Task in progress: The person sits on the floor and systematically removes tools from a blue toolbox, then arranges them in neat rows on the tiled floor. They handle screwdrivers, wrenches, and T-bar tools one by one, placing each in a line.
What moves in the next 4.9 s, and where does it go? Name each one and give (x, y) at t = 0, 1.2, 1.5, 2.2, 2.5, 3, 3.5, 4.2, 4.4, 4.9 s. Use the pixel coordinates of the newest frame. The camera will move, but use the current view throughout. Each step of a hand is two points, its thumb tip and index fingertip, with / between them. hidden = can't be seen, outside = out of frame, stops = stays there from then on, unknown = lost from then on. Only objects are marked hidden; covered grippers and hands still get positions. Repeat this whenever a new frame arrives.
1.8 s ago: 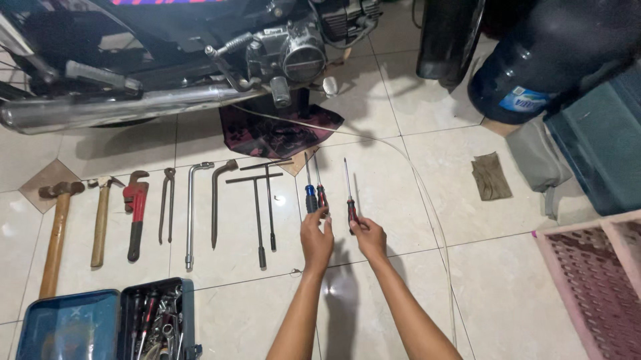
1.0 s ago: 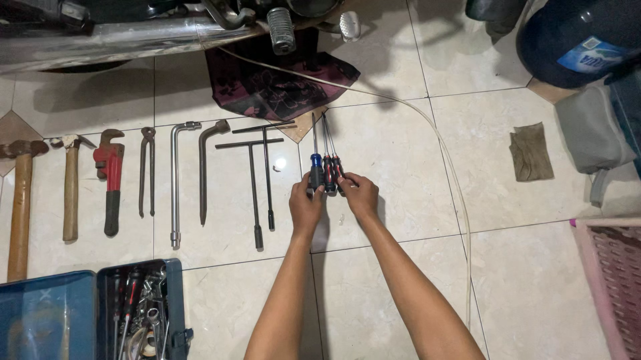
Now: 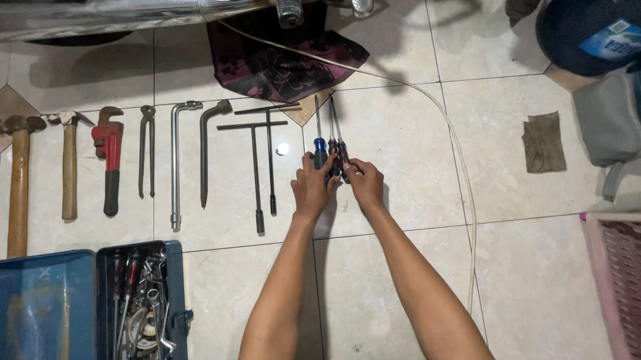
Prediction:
blue-handled screwdriver: (319, 141) (310, 131) stops
short red-and-black screwdriver: (333, 140) (322, 129) stops
short red-and-black screwdriver: (340, 141) (342, 136) (333, 126) stops
left hand: (338, 179)/(332, 155) (342, 201)/(322, 160) (341, 256)/(314, 219) outside outside (74, 349)/(74, 335) (93, 330)/(86, 323) outside outside outside
right hand: (347, 164)/(349, 162) (351, 170)/(356, 168) (354, 227)/(356, 221) outside outside (81, 341)/(71, 331) (106, 309)/(95, 299) (94, 343)/(106, 323) (202, 359)/(210, 335) outside

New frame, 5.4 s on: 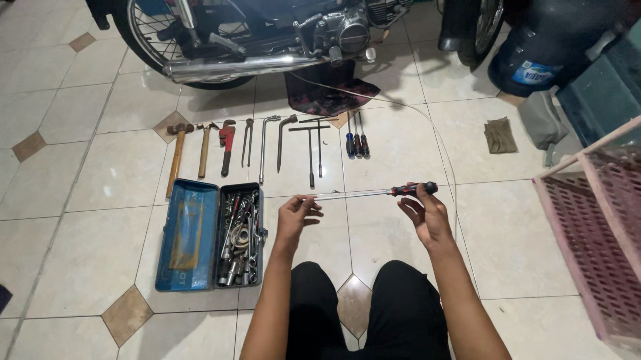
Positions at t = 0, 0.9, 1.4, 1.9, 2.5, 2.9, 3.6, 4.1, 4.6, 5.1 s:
long red-and-black screwdriver: (369, 193) (325, 209) (335, 189) (334, 185) (346, 190) (370, 179) (373, 144) (370, 148) (366, 145) (362, 138)
left hand: (312, 198)/(317, 200) (323, 151)/(329, 145) (333, 178)/(337, 170) (332, 184)/(337, 177) (345, 194)/(346, 186) (368, 201)/(367, 190) (378, 161)/(375, 156) (377, 165)/(372, 162) (378, 164)/(371, 160) (378, 183)/(366, 179)
right hand: (420, 187)/(413, 186) (327, 260)/(321, 249) (341, 235)/(330, 229) (343, 228)/(352, 210) (347, 236)/(347, 227) (369, 217)/(371, 208) (376, 171)/(376, 166) (373, 173)/(374, 169) (372, 171)/(373, 166) (370, 188)/(378, 182)

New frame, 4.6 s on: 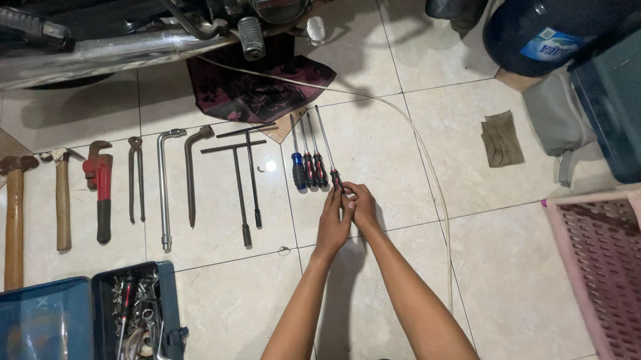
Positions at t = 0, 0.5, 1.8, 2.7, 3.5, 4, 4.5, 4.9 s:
thick-handled red-and-black screwdriver: hidden hidden hidden (85, 321) outside outside outside outside
left hand: (352, 202)/(340, 188) (355, 235)/(335, 219) outside outside/(88, 354) outside outside outside outside
right hand: (342, 194)/(343, 185) (341, 220)/(351, 208) outside (99, 330)/(94, 326) outside outside outside outside

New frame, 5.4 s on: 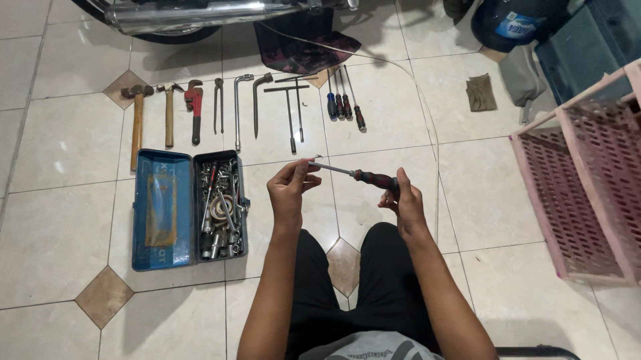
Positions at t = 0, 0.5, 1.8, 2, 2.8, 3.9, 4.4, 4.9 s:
thick-handled red-and-black screwdriver: (355, 174) (339, 173) (359, 171) (352, 184) (363, 131) (346, 103) stops
left hand: (303, 161)/(311, 160) (323, 136)/(324, 132) (316, 166)/(324, 161) (335, 181)/(341, 173) (358, 143)/(350, 136) (359, 137)/(359, 136) (358, 138)/(353, 131) (355, 130)/(349, 140)
right hand: (402, 169)/(387, 189) (363, 200)/(348, 214) (389, 181)/(394, 169) (383, 193)/(381, 188) (364, 150)/(366, 151) (348, 119)/(354, 120) (356, 123)/(363, 114) (360, 130)/(366, 126)

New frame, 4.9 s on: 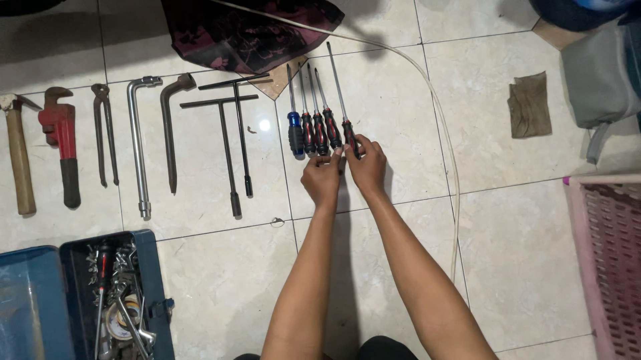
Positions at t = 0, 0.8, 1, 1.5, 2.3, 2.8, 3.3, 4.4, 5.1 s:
short red-and-black screwdriver: (306, 113) (306, 113) (310, 117) (315, 117) (312, 117) (313, 117) (320, 121) (315, 120) (309, 120)
short red-and-black screwdriver: (317, 113) (317, 113) (321, 116) (324, 117) (322, 113) (322, 112) (334, 110) (325, 114) (319, 113)
long red-and-black screwdriver: (342, 104) (347, 104) (348, 103) (345, 111) (360, 103) (363, 102) (360, 100) (364, 100) (366, 100)
thick-handled red-and-black screwdriver: (327, 110) (327, 110) (330, 113) (334, 118) (342, 114) (344, 111) stops
left hand: (339, 150)/(331, 161) (336, 161)/(327, 148) (322, 157)/(321, 130) (321, 152)/(329, 131) (334, 149)/(336, 133) (336, 150)/(334, 127) (343, 147)/(337, 126) (343, 152)/(335, 128) (324, 148)/(324, 121)
right hand: (348, 146)/(356, 136) (350, 140)/(364, 130) (336, 145)/(344, 136) (337, 146)/(349, 149) (347, 142)/(357, 144) (347, 139)/(356, 141) (347, 129)/(354, 136) (347, 135)/(353, 141) (346, 139)/(344, 144)

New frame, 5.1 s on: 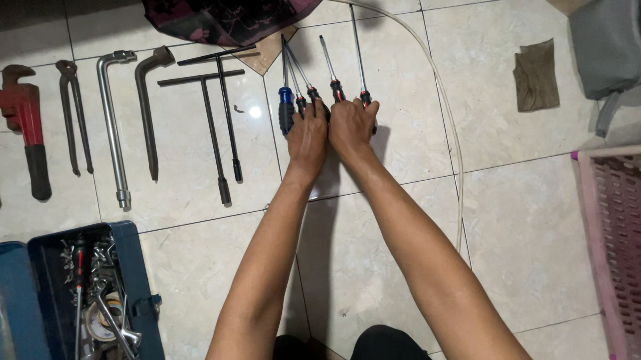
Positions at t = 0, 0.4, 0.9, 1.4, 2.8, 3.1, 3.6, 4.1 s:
blue-handled screwdriver: (285, 92) (287, 93) (285, 96) (282, 91) (284, 82) (284, 79) (283, 79) (284, 88)
short red-and-black screwdriver: (299, 97) (299, 96) (303, 99) (302, 93) (301, 84) (301, 82) (299, 80) (300, 88)
short red-and-black screwdriver: (311, 88) (316, 87) (322, 80) stops
long red-and-black screwdriver: (362, 72) (362, 72) (360, 76) (364, 69) (365, 64) (364, 60) (363, 59) (366, 68)
thick-handled red-and-black screwdriver: (335, 82) (330, 86) (330, 89) (335, 80) (332, 72) (331, 69) (330, 68) (331, 77)
left hand: (316, 128)/(315, 98) (314, 128)/(317, 97) (295, 125)/(289, 103) (305, 120)/(297, 110) (322, 132)/(321, 89) (320, 131)/(319, 86) (314, 132)/(314, 83) (339, 191)/(329, 153)
right hand: (340, 117)/(338, 123) (338, 118)/(337, 128) (337, 118)/(345, 105) (333, 110)/(340, 109) (330, 104)/(335, 101) (327, 102)/(336, 103) (324, 102)/(336, 104) (339, 121)/(351, 101)

